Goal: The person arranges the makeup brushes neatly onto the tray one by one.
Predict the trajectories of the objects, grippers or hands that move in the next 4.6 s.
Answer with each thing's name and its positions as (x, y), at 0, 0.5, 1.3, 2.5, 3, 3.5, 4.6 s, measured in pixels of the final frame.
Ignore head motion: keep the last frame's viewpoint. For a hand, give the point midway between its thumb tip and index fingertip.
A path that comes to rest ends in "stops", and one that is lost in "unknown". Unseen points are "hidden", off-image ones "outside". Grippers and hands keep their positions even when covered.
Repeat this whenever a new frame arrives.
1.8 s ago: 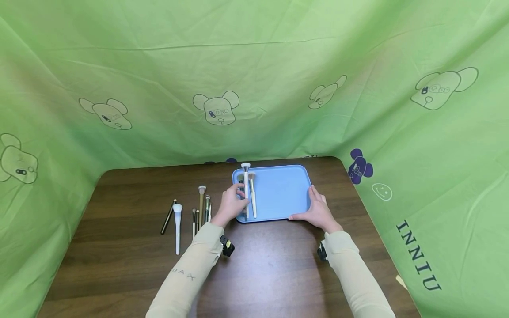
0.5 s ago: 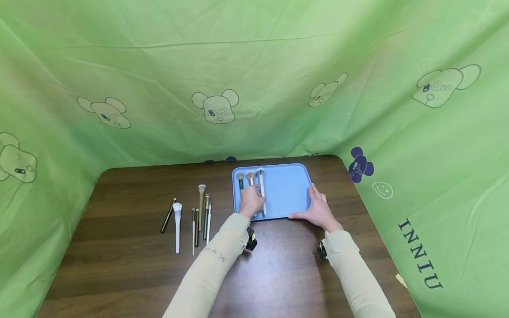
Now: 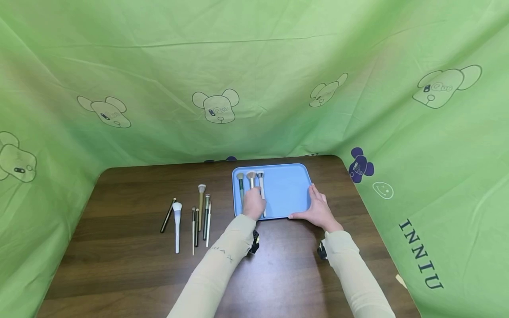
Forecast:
left hand: (267, 196) (268, 196) (264, 177) (225, 179) (204, 182) (182, 188) (169, 222)

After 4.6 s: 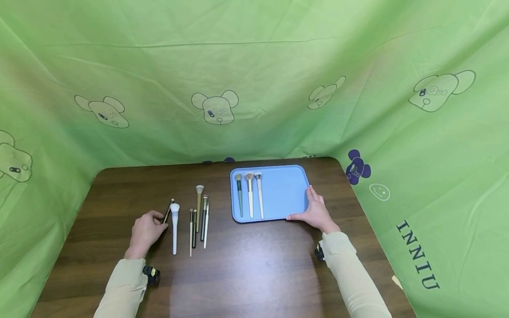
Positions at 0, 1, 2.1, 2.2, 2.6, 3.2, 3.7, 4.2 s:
short black makeup brush: (167, 214) (165, 208) (194, 190) (198, 188) (210, 184) (235, 180) (248, 178) (262, 179)
left hand: (166, 223) (165, 219) (196, 198) (200, 197) (213, 193) (238, 189) (253, 186) (267, 186)

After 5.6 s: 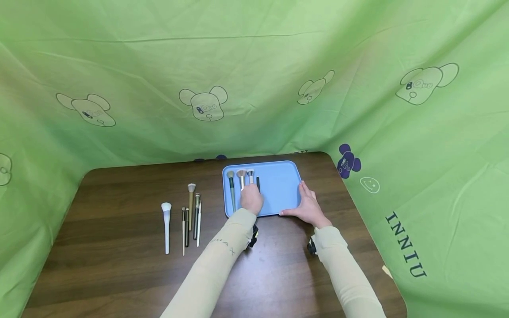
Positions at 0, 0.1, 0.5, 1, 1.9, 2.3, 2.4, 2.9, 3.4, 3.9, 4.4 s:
left hand: (263, 195) (263, 195) (263, 195) (266, 194) (259, 179) (247, 177) (244, 176) (227, 179) (210, 186) (189, 198) (178, 209)

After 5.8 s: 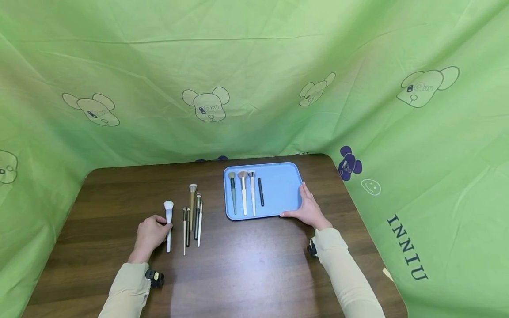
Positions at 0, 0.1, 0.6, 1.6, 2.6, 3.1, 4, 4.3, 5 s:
all-white fluffy makeup brush: (169, 226) (168, 225) (170, 216) (183, 199) (211, 189) (226, 187) (252, 184) (257, 179) (263, 181)
left hand: (171, 227) (171, 226) (172, 216) (184, 198) (215, 189) (230, 186) (256, 182) (262, 178) (269, 179)

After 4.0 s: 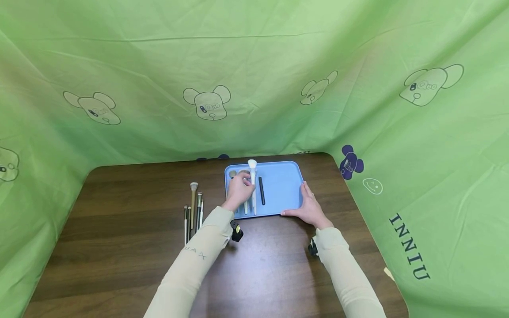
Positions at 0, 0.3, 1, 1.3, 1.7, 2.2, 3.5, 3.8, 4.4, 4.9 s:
all-white fluffy makeup brush: (253, 183) (258, 179) (265, 180) (268, 189) stops
left hand: (258, 181) (263, 177) (270, 178) (273, 186) (273, 191) (274, 199) (276, 193) (273, 181) (254, 179) (239, 181)

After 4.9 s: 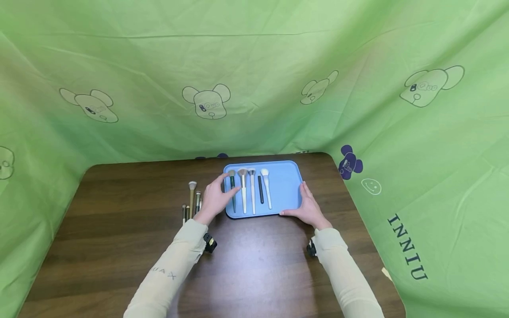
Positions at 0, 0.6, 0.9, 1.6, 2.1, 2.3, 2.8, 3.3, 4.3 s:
thin cream-handled makeup brush: (184, 216) (184, 216) (184, 216) (184, 216) (185, 230) (185, 229) (181, 224) (182, 220) (194, 193)
left hand: (238, 180) (216, 185) (200, 188) (182, 209) (185, 227) (185, 230) (183, 227) (185, 222) (197, 193)

